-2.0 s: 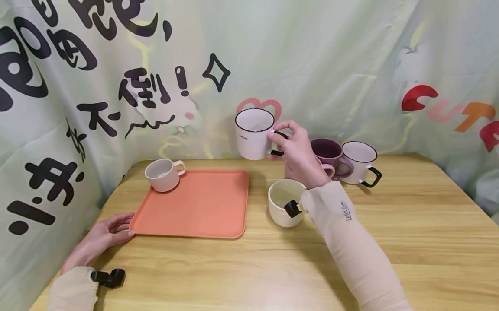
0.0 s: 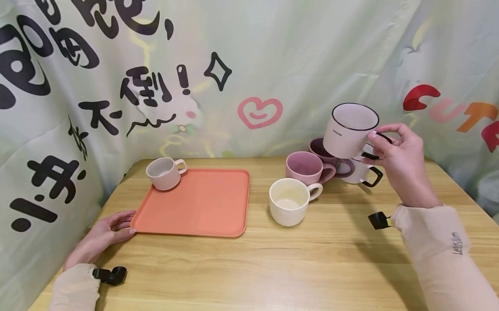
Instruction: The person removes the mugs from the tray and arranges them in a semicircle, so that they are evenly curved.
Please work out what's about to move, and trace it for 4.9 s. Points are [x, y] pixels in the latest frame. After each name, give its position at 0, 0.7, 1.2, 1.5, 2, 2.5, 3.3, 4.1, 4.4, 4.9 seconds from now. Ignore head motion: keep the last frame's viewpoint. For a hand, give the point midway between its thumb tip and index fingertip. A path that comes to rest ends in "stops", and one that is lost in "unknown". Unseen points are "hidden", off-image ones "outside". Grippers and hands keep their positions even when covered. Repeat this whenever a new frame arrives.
large white mug with black rim and handle: [351, 130] [376, 136] [399, 142] [410, 147] [419, 153] [415, 161] [399, 176] [395, 177] stops
right hand: [377, 132] [407, 139] [429, 147] [441, 152] [449, 160] [445, 167] [420, 178] [411, 188] stops

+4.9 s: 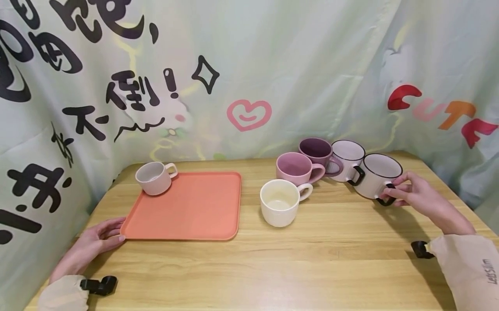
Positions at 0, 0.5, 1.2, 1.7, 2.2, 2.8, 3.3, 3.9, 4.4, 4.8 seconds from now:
right hand: [394, 188] [397, 187] [421, 150] [363, 128] [308, 120] [258, 120] [222, 131] [195, 150] [185, 162] [178, 168]

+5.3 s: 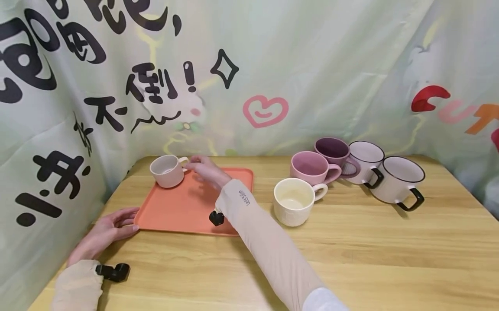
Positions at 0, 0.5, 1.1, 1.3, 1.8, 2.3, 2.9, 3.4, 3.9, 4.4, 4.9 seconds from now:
short pale ribbed mug: [167, 171] [167, 171] [167, 171] [167, 171] [167, 172] [166, 174] [177, 179] [185, 179] [189, 173] [197, 159] [213, 144]
right hand: [188, 162] [188, 161] [187, 160] [189, 160] [188, 162] [186, 170] [192, 176] [202, 171] [207, 167] [219, 154] [238, 141]

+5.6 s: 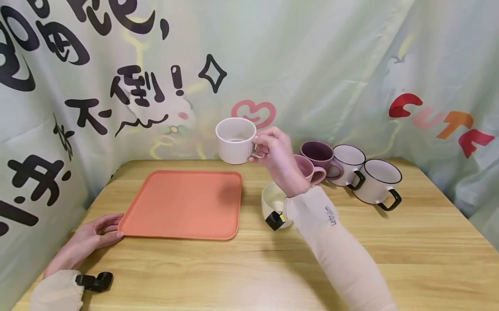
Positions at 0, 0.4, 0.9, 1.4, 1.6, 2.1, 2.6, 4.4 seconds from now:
short pale ribbed mug: [235, 141] [258, 140] [277, 142] [294, 145] [301, 147] [322, 152] [342, 159] [422, 177]
right hand: [261, 139] [283, 141] [303, 143] [321, 148] [329, 150] [352, 156] [373, 165] [460, 190]

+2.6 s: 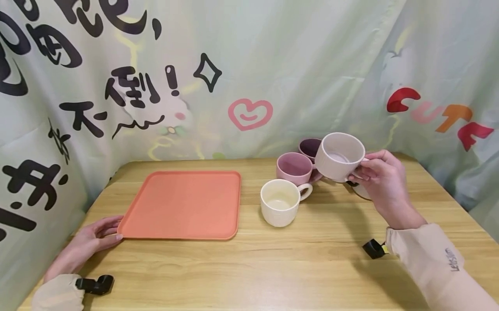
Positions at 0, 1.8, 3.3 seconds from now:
short pale ribbed mug: [339, 156] [421, 173] hidden
right hand: [371, 161] [459, 185] unknown

